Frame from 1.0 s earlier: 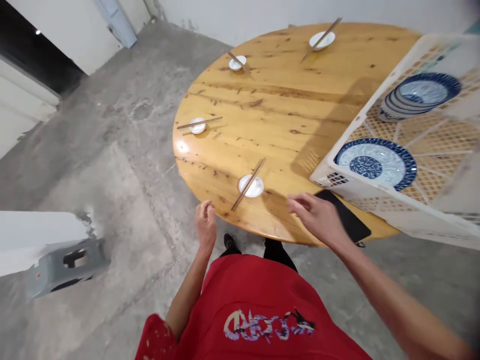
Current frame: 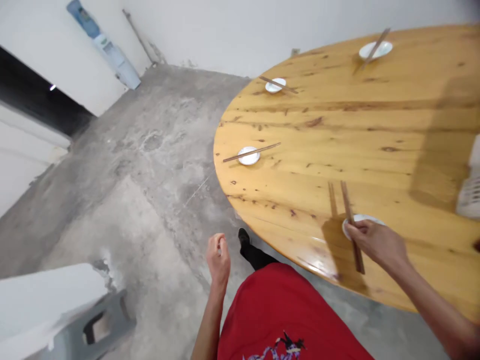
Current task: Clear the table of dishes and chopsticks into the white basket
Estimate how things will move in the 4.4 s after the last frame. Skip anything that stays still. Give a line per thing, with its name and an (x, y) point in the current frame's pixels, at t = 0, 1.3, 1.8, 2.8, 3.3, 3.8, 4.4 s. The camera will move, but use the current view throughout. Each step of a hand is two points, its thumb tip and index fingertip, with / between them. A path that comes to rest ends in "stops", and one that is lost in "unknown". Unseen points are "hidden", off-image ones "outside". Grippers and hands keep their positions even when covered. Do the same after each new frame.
wooden chopsticks: (352, 226) (232, 138) (243, 115) (259, 61) (279, 39) (315, 13) (317, 33)
wooden chopsticks: (251, 152) (232, 140) hidden hidden hidden hidden hidden
left hand: (222, 242)/(226, 238) (218, 154)/(226, 154) (226, 132)/(227, 136) (251, 78)/(251, 83) (258, 57)/(254, 66) unknown
right hand: (345, 224)/(348, 231) (231, 139)/(228, 144) (239, 111)/(237, 120) (264, 53)/(261, 68) (280, 27)/(272, 42) (316, 3)/(304, 24) (326, 24)/(312, 43)

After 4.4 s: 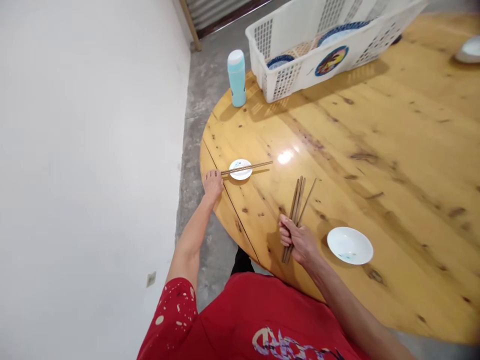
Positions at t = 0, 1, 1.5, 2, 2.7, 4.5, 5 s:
wooden chopsticks: (295, 218) (313, 197) (354, 215) (431, 322) outside hidden hidden
small white dish: (240, 169) (240, 169) (240, 169) (242, 166) (351, 234) outside outside
small white dish: (349, 245) (349, 245) (349, 245) (349, 245) (340, 239) hidden hidden
left hand: (220, 178)/(220, 172) (267, 212)/(274, 216) (267, 201)/(287, 209) (235, 168)/(239, 171) (332, 222)/(328, 232) outside outside
right hand: (279, 214)/(282, 226) (288, 190)/(288, 198) (296, 205)/(299, 221) (349, 274)/(347, 291) (479, 343)/(441, 345) unknown

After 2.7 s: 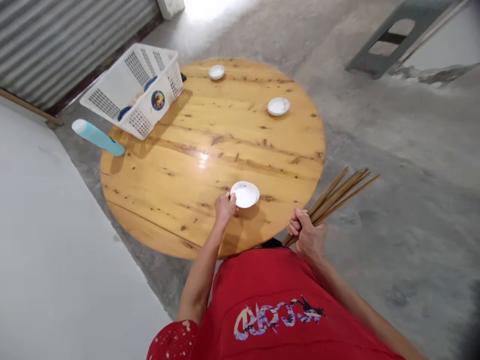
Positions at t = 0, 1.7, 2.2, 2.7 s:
wooden chopsticks: (329, 205) hidden outside (436, 16)
small white dish: (245, 194) (273, 113) (273, 107) (274, 112)
left hand: (232, 195)/(236, 203) (269, 118)/(270, 120) (270, 111)/(266, 113) (270, 116)/(271, 117)

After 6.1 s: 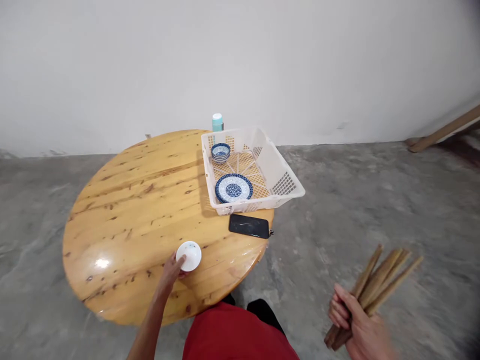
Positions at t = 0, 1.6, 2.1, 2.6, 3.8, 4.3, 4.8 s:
wooden chopsticks: (371, 295) hidden (259, 181) stops
small white dish: (188, 256) (193, 261) (194, 262) (194, 261) (197, 257) (199, 257) (194, 257)

